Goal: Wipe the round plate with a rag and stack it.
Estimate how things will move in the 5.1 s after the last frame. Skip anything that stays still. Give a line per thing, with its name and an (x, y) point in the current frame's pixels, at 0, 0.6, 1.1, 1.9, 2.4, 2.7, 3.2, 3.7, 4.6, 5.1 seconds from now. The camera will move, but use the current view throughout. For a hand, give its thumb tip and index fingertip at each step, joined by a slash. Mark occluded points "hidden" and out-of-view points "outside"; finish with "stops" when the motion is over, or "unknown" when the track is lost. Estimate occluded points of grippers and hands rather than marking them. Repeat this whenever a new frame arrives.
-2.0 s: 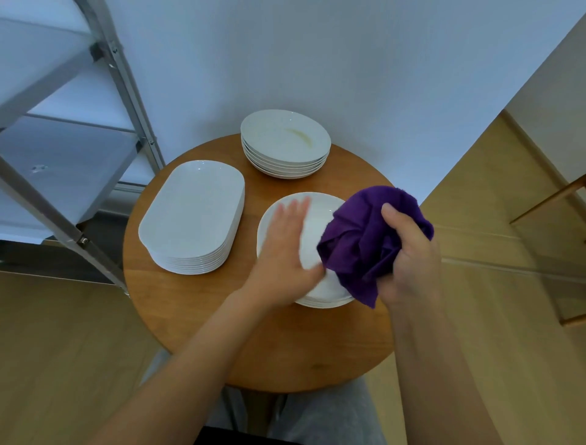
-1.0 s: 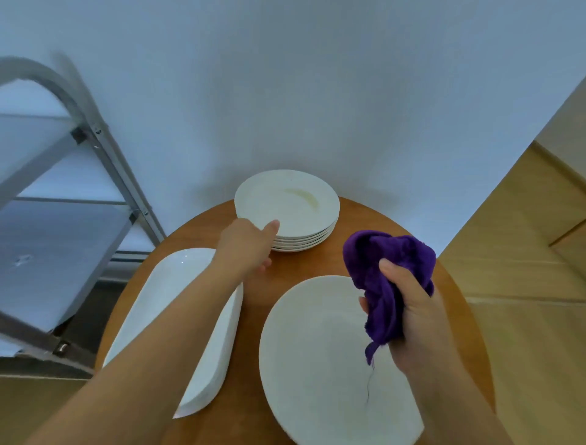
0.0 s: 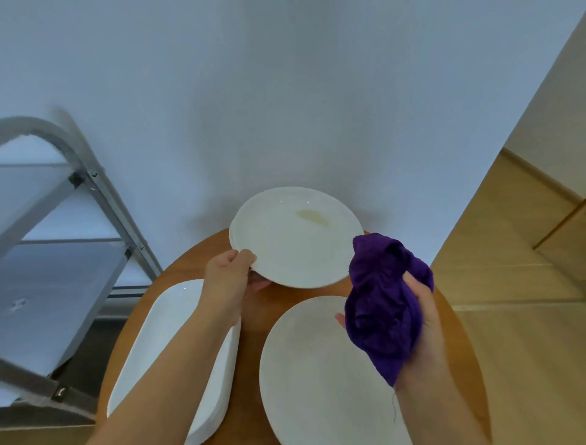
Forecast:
purple rag: (385, 303) outside outside outside outside outside outside outside outside outside
round white plate: (296, 237) outside outside outside outside outside outside outside outside outside
left hand: (251, 255)/(260, 253) outside outside outside outside outside outside outside outside outside
right hand: (398, 272)/(383, 270) outside outside outside/(366, 420) outside outside outside outside outside outside

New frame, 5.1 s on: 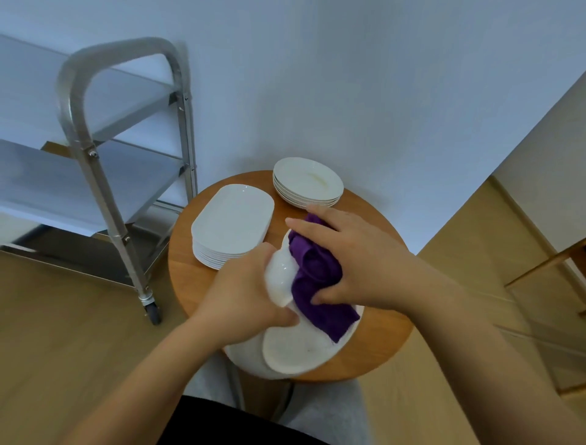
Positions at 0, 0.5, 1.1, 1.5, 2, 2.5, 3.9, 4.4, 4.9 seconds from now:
purple rag: (319, 280) (373, 250) (398, 267) (382, 262) (329, 265) (361, 239) (402, 309) (361, 221) (334, 288)
round white plate: (291, 317) (296, 232) (317, 270) (306, 260) (293, 226) (319, 258) (333, 276) (331, 268) (324, 262)
left hand: (308, 315)/(288, 267) (289, 253)/(248, 208) (273, 233)/(306, 227) (275, 224)/(289, 208) (316, 235)/(325, 235) (349, 265)/(353, 256) (297, 251)/(268, 218) (288, 249)/(294, 233) (288, 247)/(293, 233)
right hand: (305, 299)/(281, 215) (350, 254)/(384, 206) (382, 256)/(397, 229) (373, 250)/(389, 236) (319, 259)/(330, 252) (354, 229)/(353, 220) (384, 288)/(388, 274) (356, 220)/(367, 209) (326, 281)/(340, 287)

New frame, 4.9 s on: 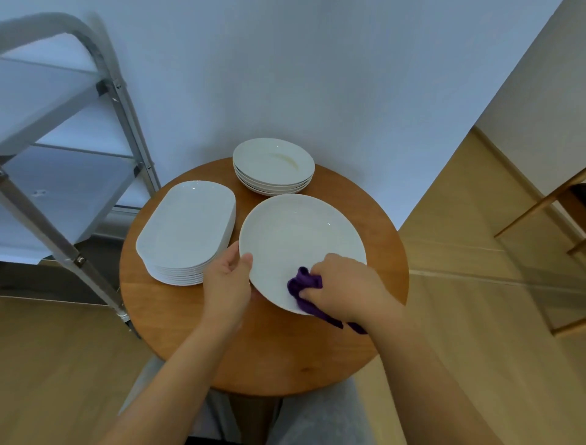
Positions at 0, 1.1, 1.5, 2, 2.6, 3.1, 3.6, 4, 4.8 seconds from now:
purple rag: (308, 290) (337, 256) (325, 213) (320, 222) (344, 228) (345, 307) (357, 389) (365, 332) (214, 316)
round white plate: (302, 252) (300, 262) (301, 283) stops
round white plate: (274, 161) (274, 161) (274, 161) (274, 160) (291, 150) (292, 227) (259, 324) (260, 338) (267, 337)
left hand: (249, 251)/(252, 233) (260, 229)/(251, 247) (254, 168)/(246, 176) (247, 179)/(249, 179) (254, 162)/(259, 161) (249, 247)/(246, 265) (195, 278)/(205, 263) (184, 302)/(212, 290) (176, 311)/(225, 290)
right hand: (298, 283)/(314, 288) (334, 231)/(336, 232) (322, 195)/(323, 194) (316, 205)/(317, 202) (358, 198)/(349, 202) (333, 265)/(338, 254) (332, 350)/(327, 321) (350, 298)/(362, 248) (185, 351)/(185, 301)

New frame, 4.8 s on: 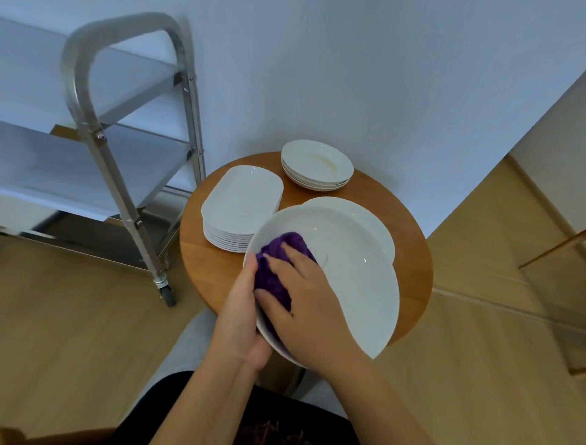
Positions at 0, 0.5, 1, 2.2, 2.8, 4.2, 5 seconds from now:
purple rag: (279, 264) (338, 273) (276, 261) (332, 297) (337, 287) (336, 211) (386, 242)
round white plate: (322, 284) (306, 274) (317, 279) (311, 262) (322, 249) (312, 254) (333, 176)
left hand: (255, 252)/(288, 247) (242, 242)/(272, 227) (249, 247)/(279, 240) (263, 206)/(266, 210) (270, 210)/(269, 211) (323, 235)/(305, 212) (333, 193)/(296, 170)
right hand: (256, 286)/(257, 249) (325, 291)/(330, 264) (248, 287)/(255, 239) (333, 296)/(329, 282) (337, 291)/(336, 271) (325, 238)/(313, 169) (379, 220)/(394, 206)

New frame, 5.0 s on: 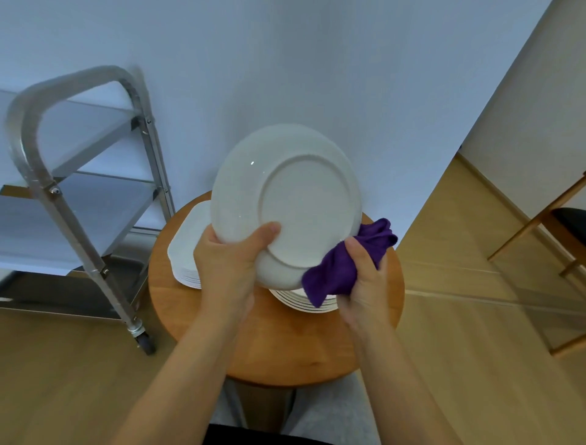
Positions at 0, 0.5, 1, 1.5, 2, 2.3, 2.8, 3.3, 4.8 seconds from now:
purple rag: (346, 261) (377, 258) (335, 287) (309, 312) (362, 283) (369, 310) (367, 302) (367, 297) (367, 270)
round white plate: (287, 206) (297, 265) (298, 263) (275, 268) (332, 251) (317, 250) (318, 249) (313, 250) (318, 244)
left hand: (284, 226)/(249, 207) (264, 221)/(275, 213) (301, 262)/(293, 237) (259, 250)/(252, 232) (333, 299)/(334, 288) (333, 306)/(345, 265) (268, 251)/(267, 254) (268, 252)/(257, 231) (269, 236)/(261, 238)
right hand: (336, 242)/(350, 225) (361, 244)/(364, 230) (335, 236)/(340, 225) (295, 293)/(298, 254) (368, 225)/(349, 234) (355, 265)/(351, 265) (356, 262)/(363, 263) (364, 262)/(367, 263) (352, 249)/(350, 247)

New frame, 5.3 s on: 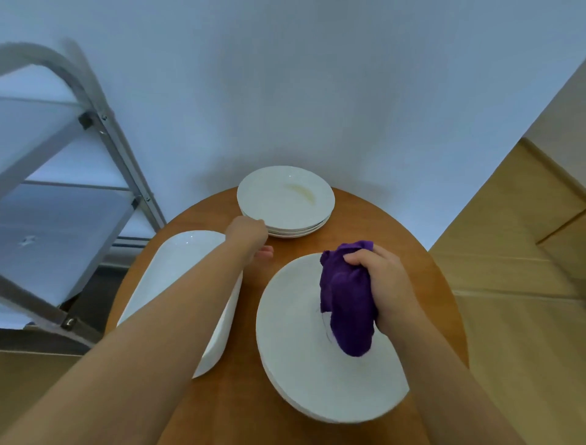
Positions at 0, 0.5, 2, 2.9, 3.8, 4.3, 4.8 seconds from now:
purple rag: (348, 295) (341, 294) outside outside outside outside outside
round white plate: (286, 197) (285, 196) outside outside outside outside outside
left hand: (263, 221)/(255, 227) (261, 215)/(256, 215) outside outside outside outside outside
right hand: (342, 259)/(340, 257) (334, 256)/(332, 250) outside outside outside outside/(317, 432) outside

